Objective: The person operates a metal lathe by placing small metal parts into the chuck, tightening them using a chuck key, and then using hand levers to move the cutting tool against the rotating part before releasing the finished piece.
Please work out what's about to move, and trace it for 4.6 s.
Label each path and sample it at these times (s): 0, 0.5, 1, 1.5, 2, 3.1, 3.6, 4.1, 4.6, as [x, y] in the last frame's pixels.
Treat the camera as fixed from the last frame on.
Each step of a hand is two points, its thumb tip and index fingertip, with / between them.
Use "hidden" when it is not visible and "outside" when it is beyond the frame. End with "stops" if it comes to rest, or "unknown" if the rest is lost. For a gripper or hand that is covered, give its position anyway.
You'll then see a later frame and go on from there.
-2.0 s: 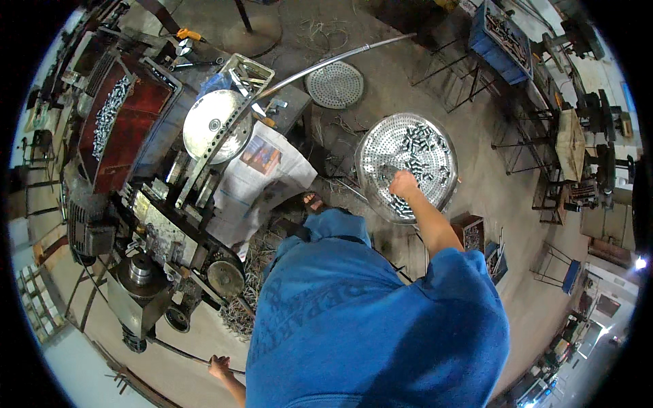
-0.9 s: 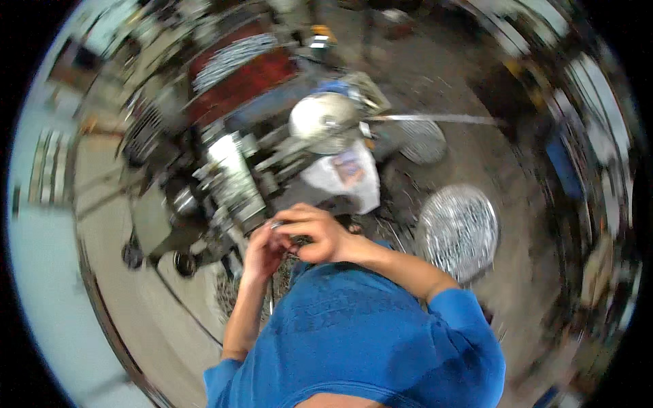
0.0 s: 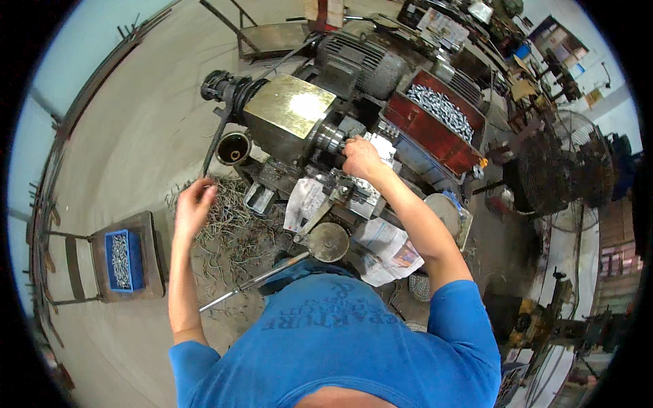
long bent clamping lever: [204, 173] [200, 197] [166, 176] [168, 185] stops
long steel feed lever with large disc: [472, 282] [472, 282] [472, 282] [472, 282] [468, 283] [427, 290] [475, 284] stops
short steel feed lever with small disc: [250, 284] [250, 284] [250, 284] [250, 284] [250, 284] [265, 268] [263, 277] stops
left hand: [214, 189]/[213, 183] [200, 220]/[192, 220] [152, 195]/[149, 190] [249, 208]/[251, 198] [240, 221]/[237, 213] [261, 272]/[264, 267] [250, 224]/[246, 222] [256, 201]/[247, 205] [247, 204]/[240, 201]
right hand: [350, 166]/[348, 158] [342, 161]/[344, 157] [344, 166]/[346, 160] [408, 256]/[412, 240] [461, 294]/[472, 283] [420, 308]/[423, 311] [427, 287]/[445, 278] [393, 327]/[397, 323] [394, 205]/[398, 185]

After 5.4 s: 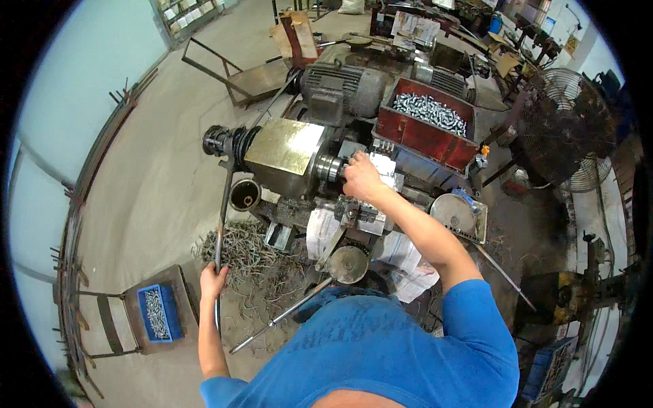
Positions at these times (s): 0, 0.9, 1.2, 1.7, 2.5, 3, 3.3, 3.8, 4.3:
long bent clamping lever: [219, 245] [204, 227] [204, 224] [225, 245] [218, 253] [218, 253] [217, 251] [223, 241] [222, 242]
small metal part: hidden hidden [409, 361] [434, 301] [353, 233] [347, 182] [346, 172] stops
left hand: [226, 269]/[218, 272] [215, 244]/[216, 246] [215, 243]/[216, 245] [244, 229]/[241, 215] [355, 232]/[349, 238] [281, 221]/[281, 219] [216, 244]/[212, 242] [230, 257]/[223, 263] [229, 257]/[223, 261]
right hand: [350, 183]/[353, 174] [425, 369]/[427, 371] [409, 364]/[411, 364] [427, 312]/[434, 300] [366, 260]/[356, 239] [357, 201]/[352, 189] [351, 185]/[353, 179] [354, 184]/[350, 178] [352, 184]/[347, 178]

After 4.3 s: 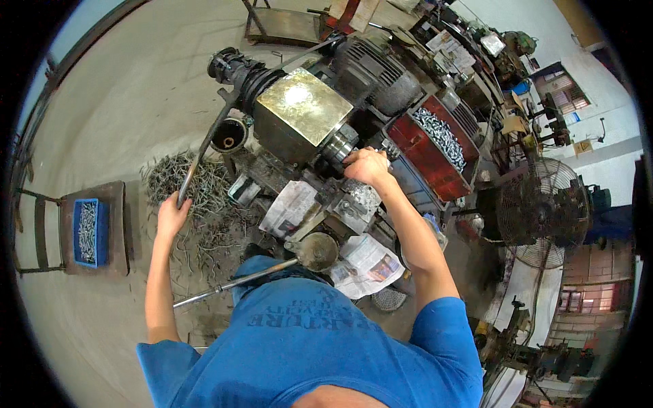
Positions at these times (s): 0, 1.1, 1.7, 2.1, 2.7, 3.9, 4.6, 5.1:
long bent clamping lever: [188, 182] [157, 167] [157, 167] [157, 167] [157, 167] [157, 167] [157, 167] [185, 181]
long steel feed lever with large disc: [443, 306] [443, 306] [436, 305] [397, 311] [398, 307] [445, 308] stops
short steel feed lever with small disc: [235, 283] [235, 283] [235, 283] [249, 271] [244, 269] [247, 277] stops
small metal part: [348, 158] [348, 161] [348, 161] [348, 161] [348, 161] [348, 161] [344, 156] [384, 146]
left hand: [190, 201]/[181, 202] [236, 199]/[234, 191] [225, 225]/[224, 217] [243, 274]/[251, 269] [237, 272]/[240, 269] [241, 197]/[233, 193] [156, 179]/[147, 179] [186, 203]/[176, 207]
right hand: [352, 174]/[347, 165] [404, 267]/[407, 253] [430, 312]/[440, 305] [385, 325]/[390, 327] [385, 323]/[387, 324] [374, 326]/[378, 322] [341, 170]/[343, 167] [371, 170]/[374, 166]

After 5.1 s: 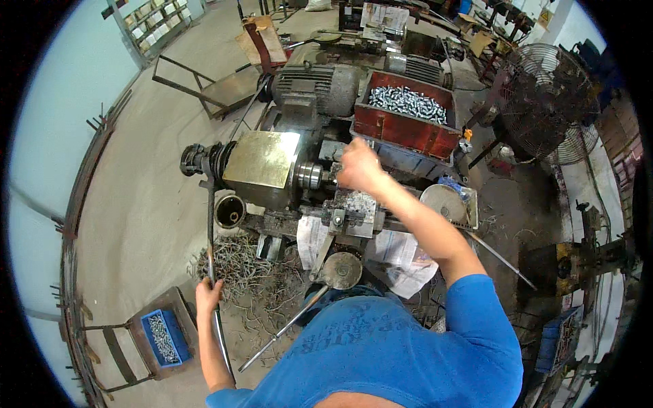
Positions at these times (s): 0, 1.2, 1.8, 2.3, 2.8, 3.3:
long bent clamping lever: [211, 265] [179, 246] [199, 258] [175, 266] stops
small metal part: hidden [430, 348] [422, 312] [407, 263] [367, 245] [350, 248]
left hand: [221, 281]/[216, 288] [201, 256]/[198, 259] [211, 259]/[207, 259] [333, 245]/[331, 232] [365, 254]/[365, 239] [344, 250]/[345, 233]
right hand: [348, 176]/[349, 170] [424, 357]/[428, 352] [431, 347]/[434, 352] [410, 283]/[409, 262] [370, 280]/[361, 263] [363, 274]/[345, 263]

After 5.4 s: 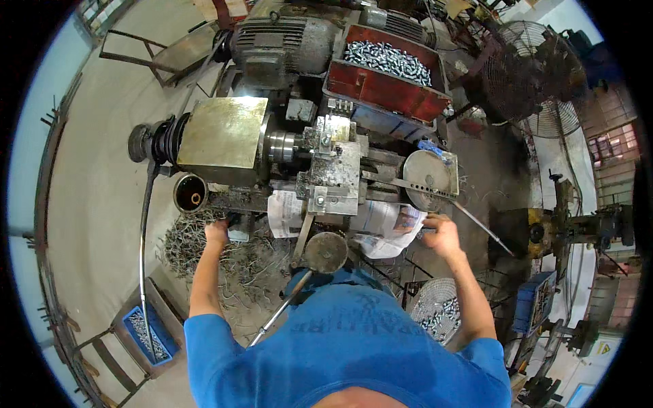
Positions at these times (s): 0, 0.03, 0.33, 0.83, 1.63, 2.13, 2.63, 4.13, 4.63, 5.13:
long bent clamping lever: [142, 255] [142, 255] [142, 255] [142, 255] [142, 255] [142, 255] [142, 255] [176, 255] [157, 251] [160, 245]
long steel feed lever with large disc: [483, 226] [483, 226] [479, 226] [439, 254] [468, 236] [479, 227] stops
short steel feed lever with small disc: [280, 309] [280, 309] [280, 309] [287, 298] [283, 298] stops
left hand: [225, 231]/[224, 229] [225, 231]/[224, 228] [223, 258]/[223, 242] [277, 301]/[279, 289] [279, 299]/[280, 292] [234, 255]/[225, 250] [243, 227]/[233, 230] [189, 260]/[188, 263] [172, 255]/[173, 257] [170, 254]/[171, 258]
right hand: [431, 233]/[430, 218] [438, 232]/[436, 217] [471, 231]/[477, 218] [434, 269]/[440, 267] [464, 238]/[473, 233] [421, 276]/[429, 261] [420, 300]/[422, 293] [367, 114]/[363, 79] [396, 311]/[400, 304] [404, 329]/[407, 329]

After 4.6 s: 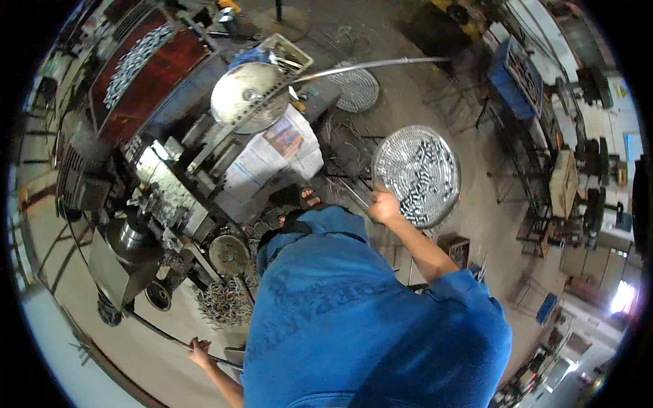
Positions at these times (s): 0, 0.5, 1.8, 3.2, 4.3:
long bent clamping lever: [186, 346] [180, 343] [176, 364] [195, 348] [192, 361]
small metal part: hidden hidden [228, 240] [138, 217] [136, 227]
left hand: [194, 338]/[197, 337] [192, 339]/[195, 339] [207, 249]/[225, 241] [215, 348]/[209, 349] [209, 289]/[205, 294]
right hand: [372, 209]/[371, 198] [402, 211]/[406, 208] [272, 234]/[241, 234] [155, 212]/[153, 207] outside

